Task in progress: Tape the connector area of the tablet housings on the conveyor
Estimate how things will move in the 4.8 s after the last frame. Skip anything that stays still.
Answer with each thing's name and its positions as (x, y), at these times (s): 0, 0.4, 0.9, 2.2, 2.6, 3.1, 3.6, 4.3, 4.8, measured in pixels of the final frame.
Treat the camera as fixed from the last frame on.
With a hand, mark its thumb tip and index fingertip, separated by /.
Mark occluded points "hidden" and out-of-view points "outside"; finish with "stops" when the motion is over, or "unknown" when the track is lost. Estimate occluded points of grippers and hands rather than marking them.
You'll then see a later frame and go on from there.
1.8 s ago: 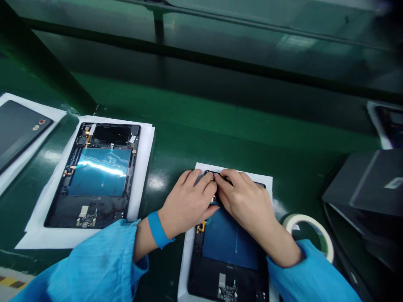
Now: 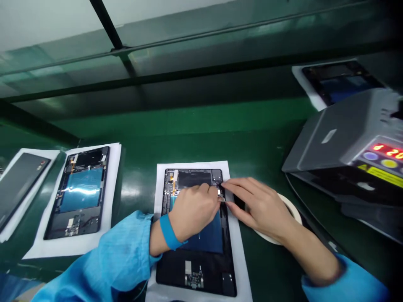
small piece of white tape: (223, 203) (221, 204) (220, 206) (217, 213) (220, 209) (219, 185) stops
left hand: (217, 197)/(210, 198) (216, 194)/(214, 198) (215, 192)/(216, 197) (212, 189)/(213, 193) stops
right hand: (229, 200)/(223, 187) (229, 200)/(223, 186) (227, 202)/(221, 185) (224, 208)/(220, 188) (224, 205)/(220, 189) (225, 186)/(225, 180) (222, 185)/(224, 180) stops

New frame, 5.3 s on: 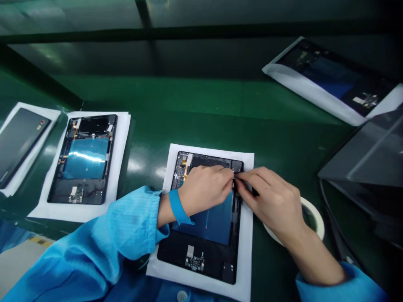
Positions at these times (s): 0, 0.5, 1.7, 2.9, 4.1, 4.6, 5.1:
black tablet housing on white sheet: (203, 216) (203, 216) (203, 216) (203, 216) (208, 214) (136, 200) (81, 173)
left hand: (231, 180)/(226, 183) (230, 180)/(228, 182) (183, 211)/(186, 189) (236, 174)/(234, 171) (159, 228)/(169, 207) (81, 212)/(90, 212) (96, 266)/(105, 247)
right hand: (240, 180)/(238, 179) (240, 193)/(234, 179) (245, 198)/(238, 185) (243, 210)/(244, 206) (244, 212)/(245, 204) unknown

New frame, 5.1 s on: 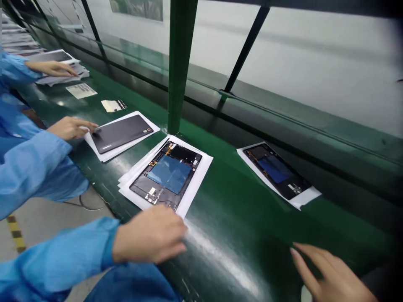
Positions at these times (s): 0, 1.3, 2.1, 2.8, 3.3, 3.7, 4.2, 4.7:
black tablet housing on white sheet: (276, 170) (240, 252) (240, 252) (250, 262) stops
strip of white tape: hidden hidden hidden hidden outside outside (254, 212) hidden
left hand: (184, 245)/(184, 235) (220, 282)/(215, 277) (216, 263)/(214, 261) (218, 255)/(226, 263) (223, 254)/(226, 260) (220, 256)/(223, 263) (239, 237)/(243, 217) (242, 236)/(245, 213)

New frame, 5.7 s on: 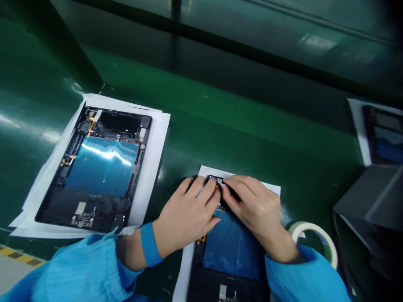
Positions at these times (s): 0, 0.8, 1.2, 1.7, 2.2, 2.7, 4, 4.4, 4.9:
left hand: (219, 217)/(219, 189) (216, 217)/(216, 192) (214, 209)/(221, 187) (220, 208)/(224, 187) (212, 207)/(220, 189) (212, 202)/(217, 183) stops
right hand: (226, 187)/(225, 182) (222, 192)/(217, 182) (235, 221)/(224, 204) outside outside outside outside outside outside

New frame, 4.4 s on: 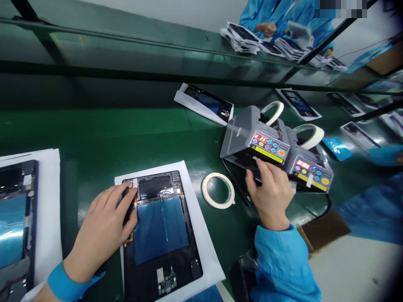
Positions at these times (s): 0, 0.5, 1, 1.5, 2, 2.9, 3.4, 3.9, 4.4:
small piece of white tape: hidden hidden (254, 159) (254, 159) (251, 168) (183, 203) (182, 210) (181, 212) (178, 189)
left hand: (135, 209)/(137, 190) (135, 209)/(136, 190) (135, 209)/(136, 190) (135, 209)/(136, 191) (134, 209)/(137, 191) (177, 194)/(173, 199) stops
right hand: (250, 174)/(256, 159) (251, 174)/(256, 159) (250, 173)/(253, 161) (252, 169)/(256, 160) (248, 174)/(247, 173) (187, 202)/(180, 191) (186, 208)/(180, 194) (184, 210)/(178, 195) (184, 190)/(181, 184)

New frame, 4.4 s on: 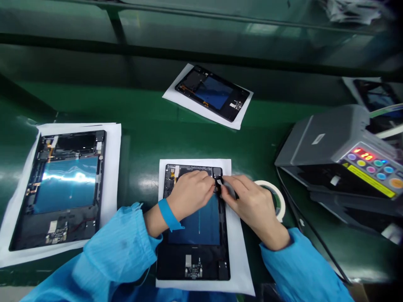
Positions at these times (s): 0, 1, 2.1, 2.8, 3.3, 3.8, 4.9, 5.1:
black tablet housing on white sheet: (194, 221) (194, 221) (194, 221) (151, 234) (64, 198) (52, 198) stops
black tablet housing on white sheet: (212, 93) (212, 93) (212, 93) (212, 93) (212, 93) (154, 104) (193, 196) (203, 219)
left hand: (213, 186)/(209, 188) (213, 186)/(209, 188) (155, 230)/(160, 206) (113, 239)/(119, 234) (2, 195)/(15, 189) (7, 193)/(25, 193) outside outside
right hand: (225, 185)/(222, 178) (222, 184)/(221, 179) (223, 201)/(222, 183) (230, 203)/(235, 184) (209, 199)/(209, 181) (155, 127)/(161, 124) unknown

